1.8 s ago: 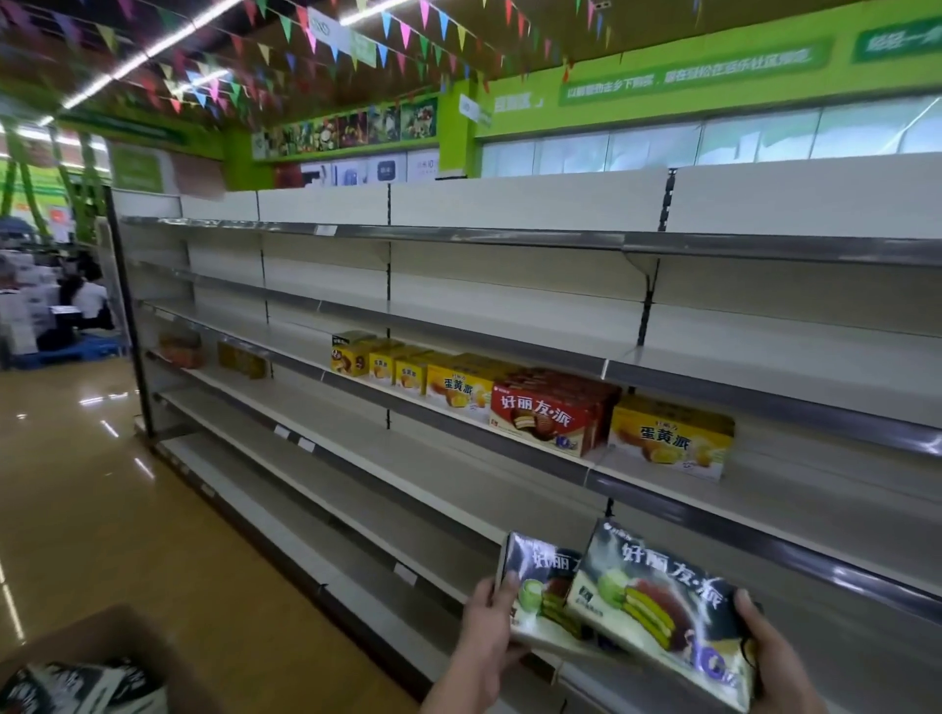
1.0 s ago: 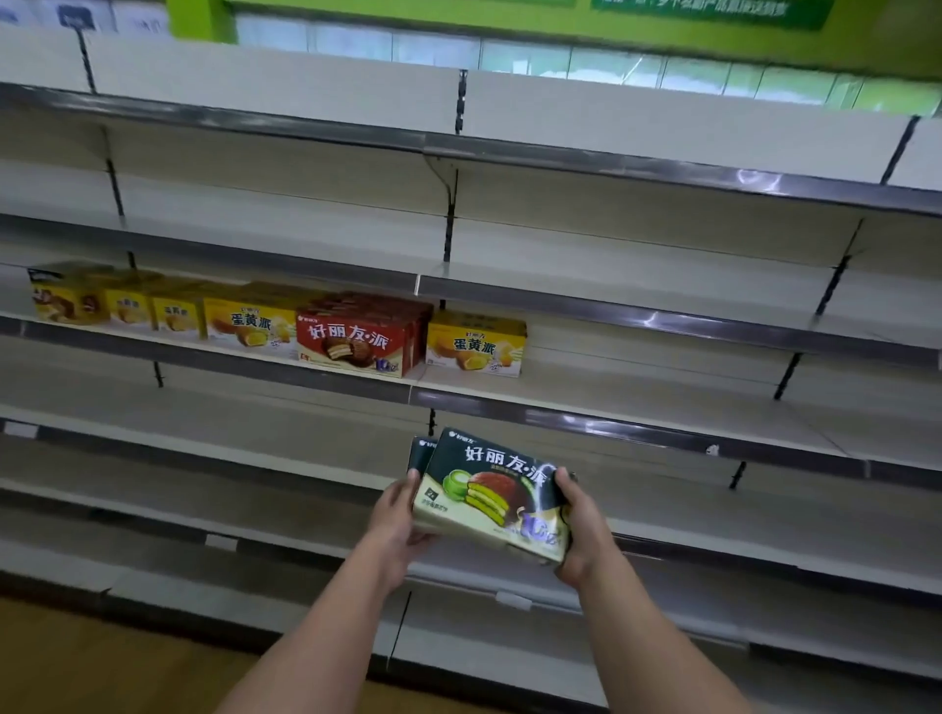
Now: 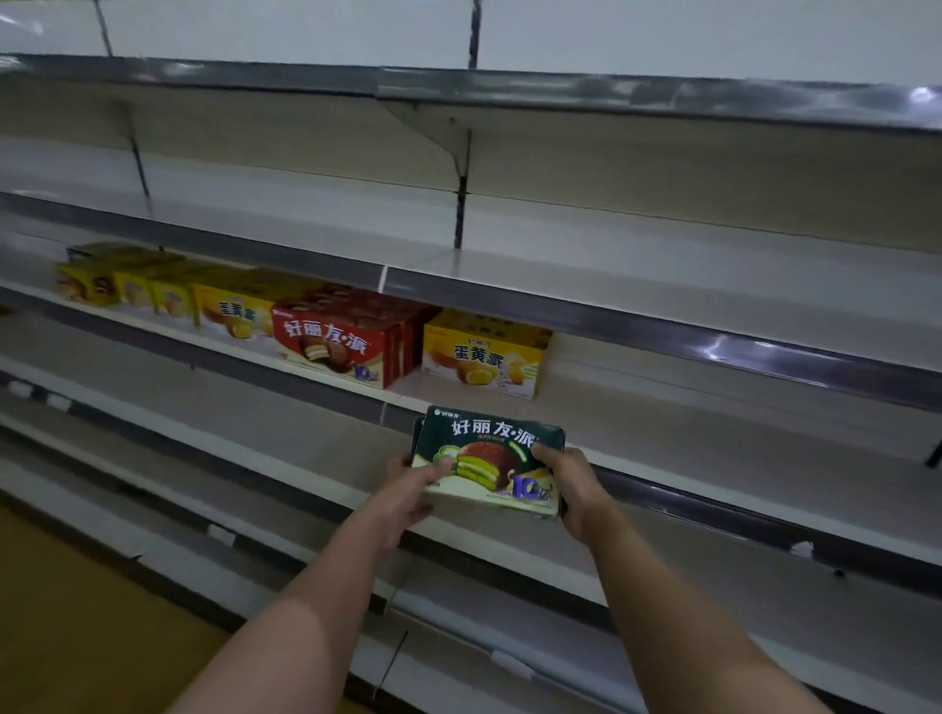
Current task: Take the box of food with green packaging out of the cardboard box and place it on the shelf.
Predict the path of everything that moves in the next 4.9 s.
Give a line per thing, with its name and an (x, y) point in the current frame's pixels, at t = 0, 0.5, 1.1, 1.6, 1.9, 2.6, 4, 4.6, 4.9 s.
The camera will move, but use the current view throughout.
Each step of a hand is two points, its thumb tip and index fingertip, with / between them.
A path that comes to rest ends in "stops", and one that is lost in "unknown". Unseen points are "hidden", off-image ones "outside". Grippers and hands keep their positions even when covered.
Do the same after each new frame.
pair of green pie boxes: (487, 461) (494, 420) (200, 371) (72, 347) outside outside (18, 244) (53, 243) (60, 243)
left hand: (454, 460)/(441, 465) (462, 431)/(458, 431) (181, 380)/(173, 381) (48, 351)/(29, 368) outside outside (32, 253)/(44, 246) (61, 263)/(72, 243) (67, 260)/(73, 250)
right hand: (528, 453)/(533, 460) (526, 409)/(523, 416) (229, 379)/(244, 356) (99, 347)/(106, 333) (26, 327)/(34, 317) outside (60, 265)/(85, 259) (80, 261)/(107, 260) (85, 262)/(109, 263)

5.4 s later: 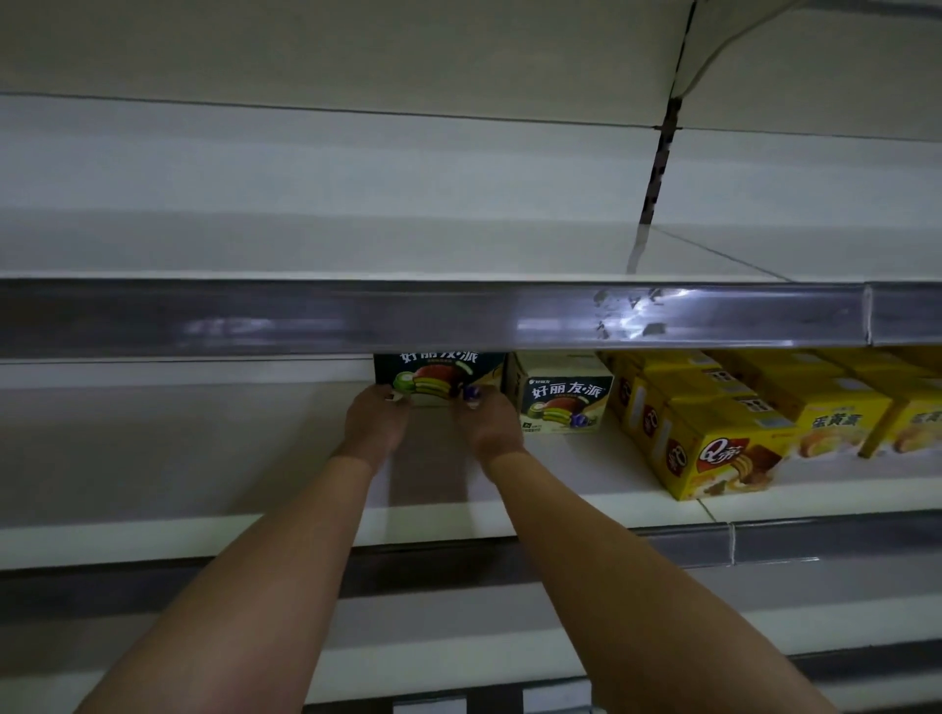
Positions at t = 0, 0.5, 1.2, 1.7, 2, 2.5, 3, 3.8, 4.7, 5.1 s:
left hand: (406, 398)/(393, 388) (434, 429)/(419, 423) outside unknown
right hand: (459, 403)/(463, 399) (519, 430)/(521, 422) outside unknown

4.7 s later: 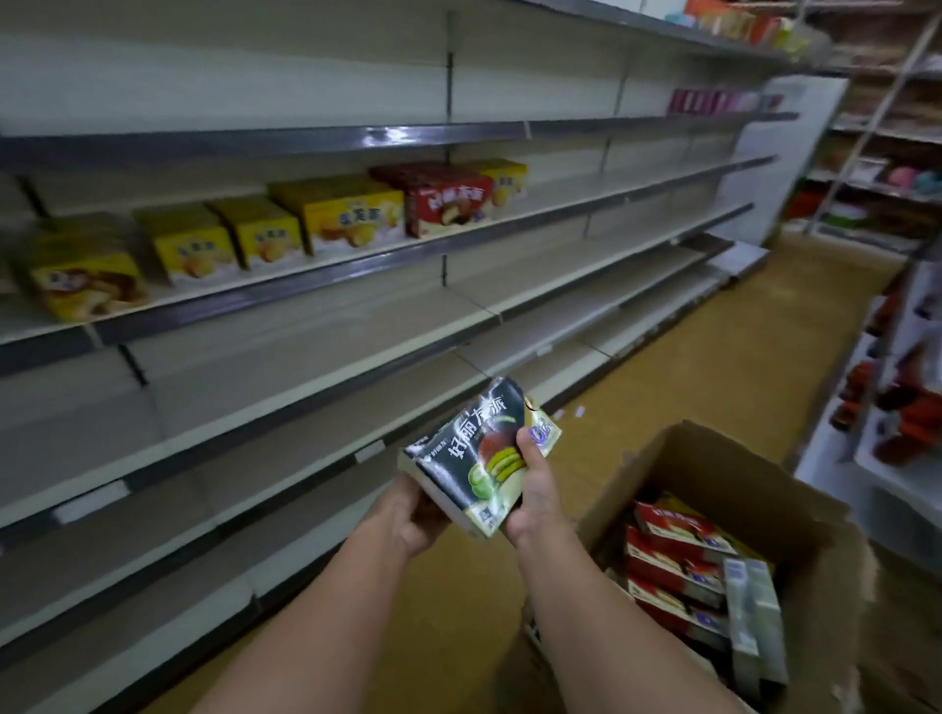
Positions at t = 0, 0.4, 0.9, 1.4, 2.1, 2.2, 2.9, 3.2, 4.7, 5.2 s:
pair of green pie boxes: (480, 456) (266, 440) outside outside outside outside outside outside outside outside
left hand: (447, 461)/(465, 469) (173, 464)/(180, 464) outside outside outside outside outside outside outside (57, 465)/(67, 460)
right hand: (510, 429)/(485, 438) (355, 401)/(347, 415) (15, 400)/(46, 404) outside outside outside outside outside outside (192, 420)/(229, 408)

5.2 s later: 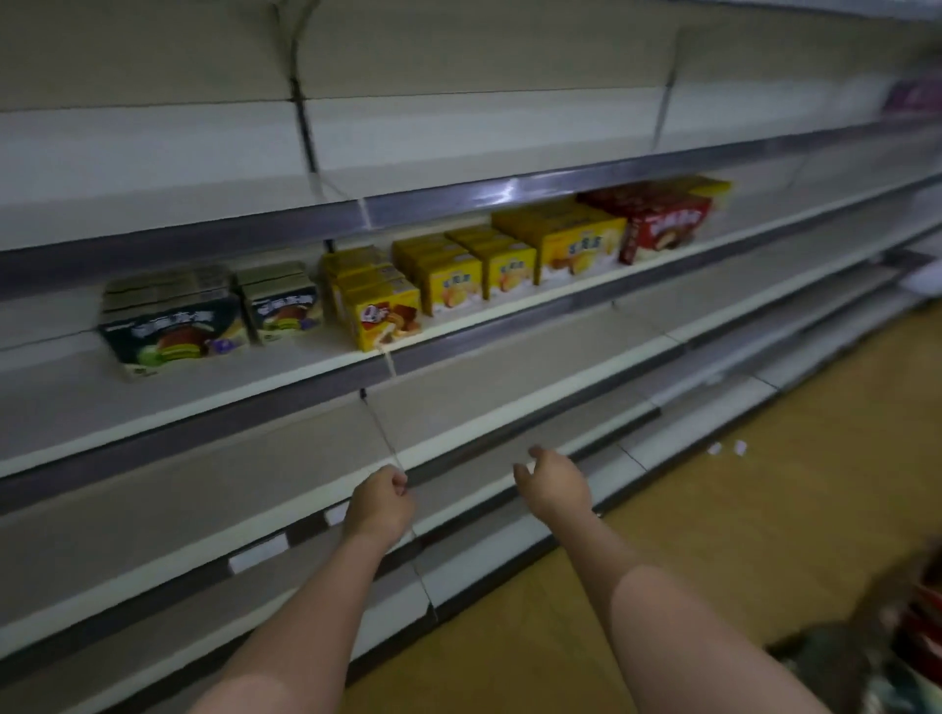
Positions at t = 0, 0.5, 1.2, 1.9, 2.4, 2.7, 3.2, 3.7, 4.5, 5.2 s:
pair of green pie boxes: hidden outside outside outside outside outside outside outside (547, 533) (237, 517)
left hand: (404, 486)/(409, 482) (677, 595)/(672, 585) outside outside outside outside outside (929, 534)/(907, 548) (464, 547)/(462, 542) (152, 585)/(173, 566)
right hand: (519, 458)/(533, 446) (877, 705)/(877, 712) outside outside outside outside outside outside (625, 490)/(611, 501) (295, 484)/(305, 474)

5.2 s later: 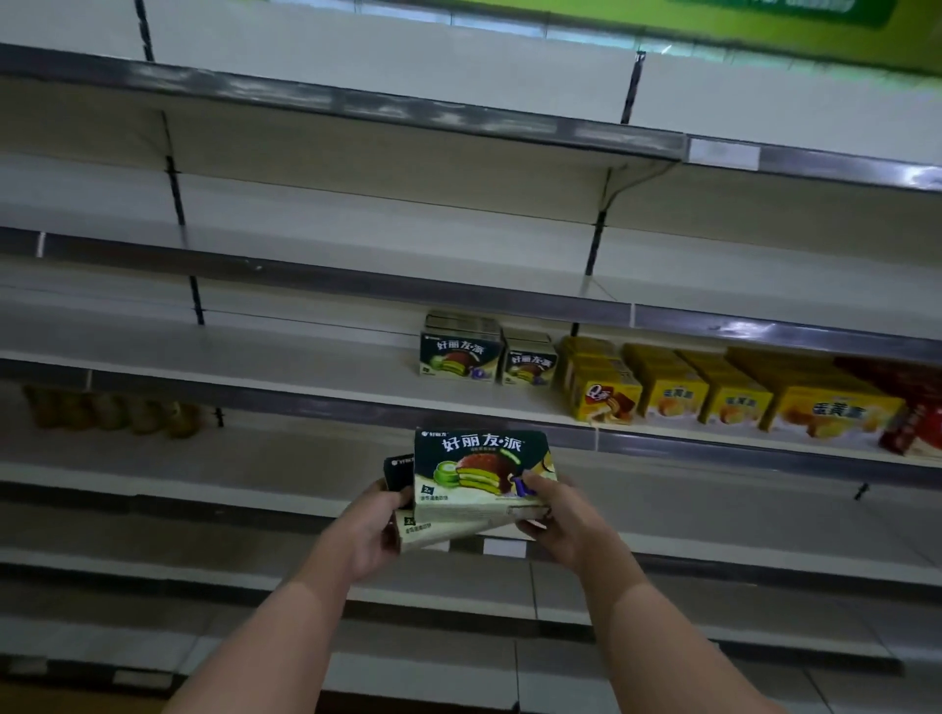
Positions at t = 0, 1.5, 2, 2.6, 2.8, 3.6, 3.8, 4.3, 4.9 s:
pair of green pie boxes: (471, 484) (466, 379) (464, 376) (461, 371) (477, 368) stops
left hand: (414, 498)/(424, 494) (429, 390)/(423, 353) (429, 380)/(417, 349) (417, 371)/(409, 373) (426, 381)/(424, 382) (570, 600)/(563, 616) outside outside outside
right hand: (517, 481)/(520, 480) (479, 390)/(487, 368) (480, 382)/(492, 361) (485, 385)/(499, 377) (500, 399)/(516, 390) outside outside unknown

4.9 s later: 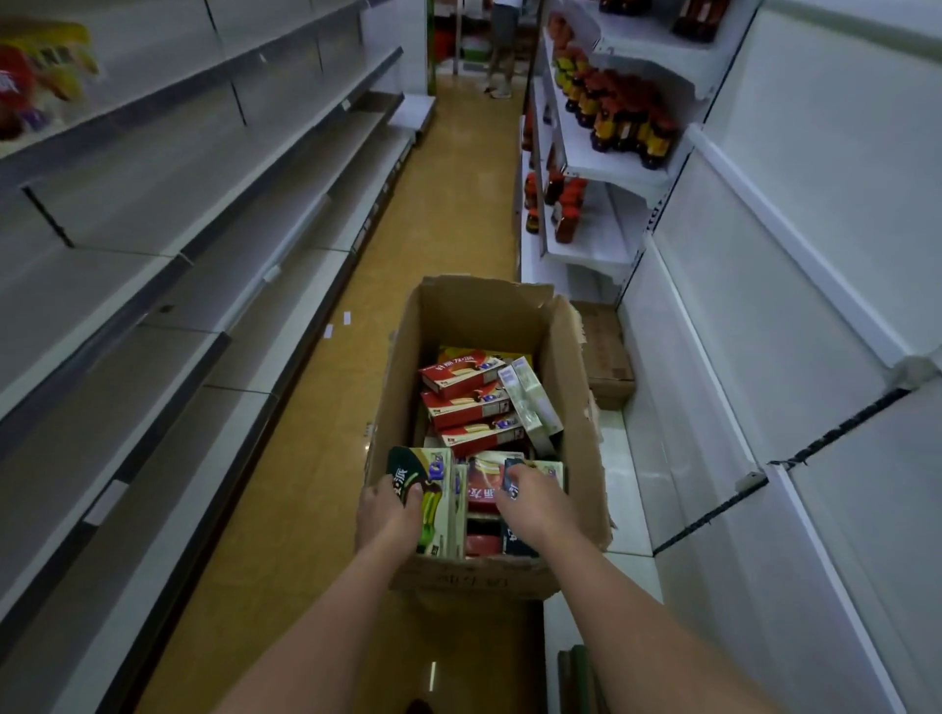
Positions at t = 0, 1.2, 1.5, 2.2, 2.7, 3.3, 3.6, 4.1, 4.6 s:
pair of green pie boxes: (424, 501) (430, 509) (427, 511) (476, 497) (476, 452) (358, 398) (158, 495) outside hidden
left hand: (415, 483)/(388, 474) (417, 476)/(386, 465) (420, 474)/(387, 474) (421, 463)/(417, 485) (434, 438)/(429, 446) (272, 416)/(327, 421) outside/(78, 550) unknown
right hand: (495, 483)/(504, 471) (416, 479)/(427, 485) (418, 471)/(431, 479) (474, 450)/(474, 470) (502, 400)/(486, 421) (366, 368)/(368, 382) (148, 490)/(216, 430) outside unknown

